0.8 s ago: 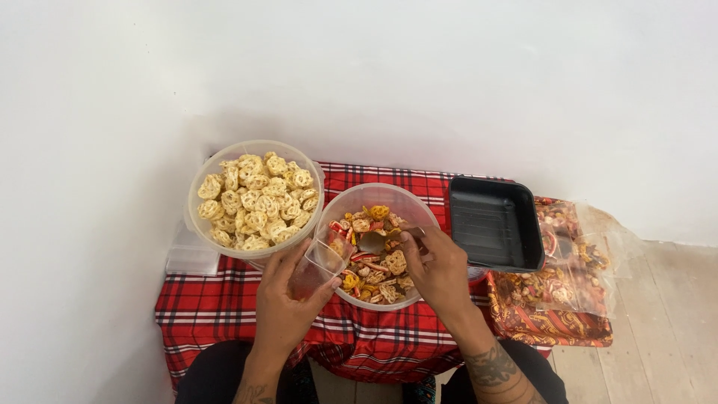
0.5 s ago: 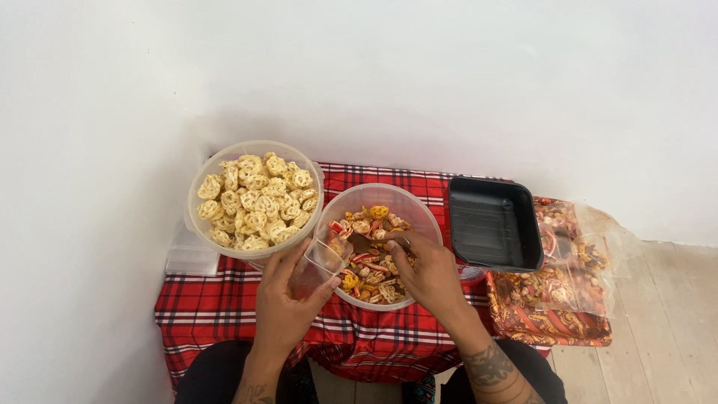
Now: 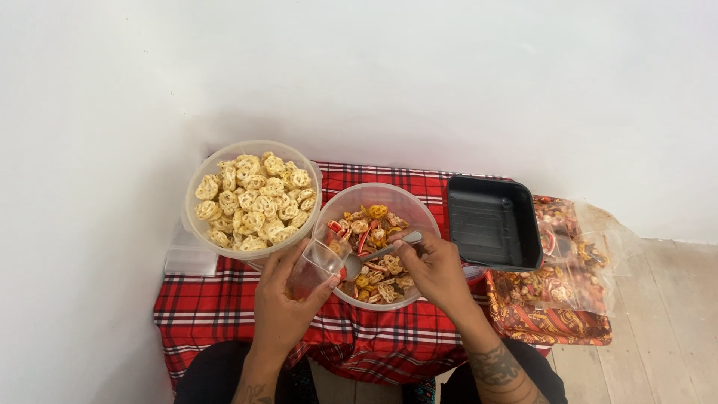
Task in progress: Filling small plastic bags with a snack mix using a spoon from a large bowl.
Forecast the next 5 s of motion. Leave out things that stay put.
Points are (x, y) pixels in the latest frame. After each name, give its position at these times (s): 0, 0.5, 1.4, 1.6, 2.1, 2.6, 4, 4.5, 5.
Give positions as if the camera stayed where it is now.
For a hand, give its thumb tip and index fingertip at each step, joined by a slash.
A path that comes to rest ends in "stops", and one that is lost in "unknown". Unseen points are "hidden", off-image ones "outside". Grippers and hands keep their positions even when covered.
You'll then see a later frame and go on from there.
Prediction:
metal spoon: (381, 252) (425, 228) (351, 277) (360, 270) (396, 232) (396, 256) (371, 243) (390, 234) (379, 251)
small clear plastic bag: (317, 266) (328, 272) (328, 279) (329, 280) (319, 268) stops
left hand: (336, 282)/(308, 243) (339, 295)/(316, 245) (342, 299)/(324, 249) (345, 297)/(325, 251) (335, 287)/(308, 240) stops
right hand: (399, 246)/(392, 242) (462, 223)/(451, 217) (377, 284)/(358, 283) (384, 270)/(373, 267) (451, 231)/(439, 219) (403, 240)/(404, 234) (388, 247)/(384, 239) (415, 230)/(415, 223) (394, 242)/(390, 237)

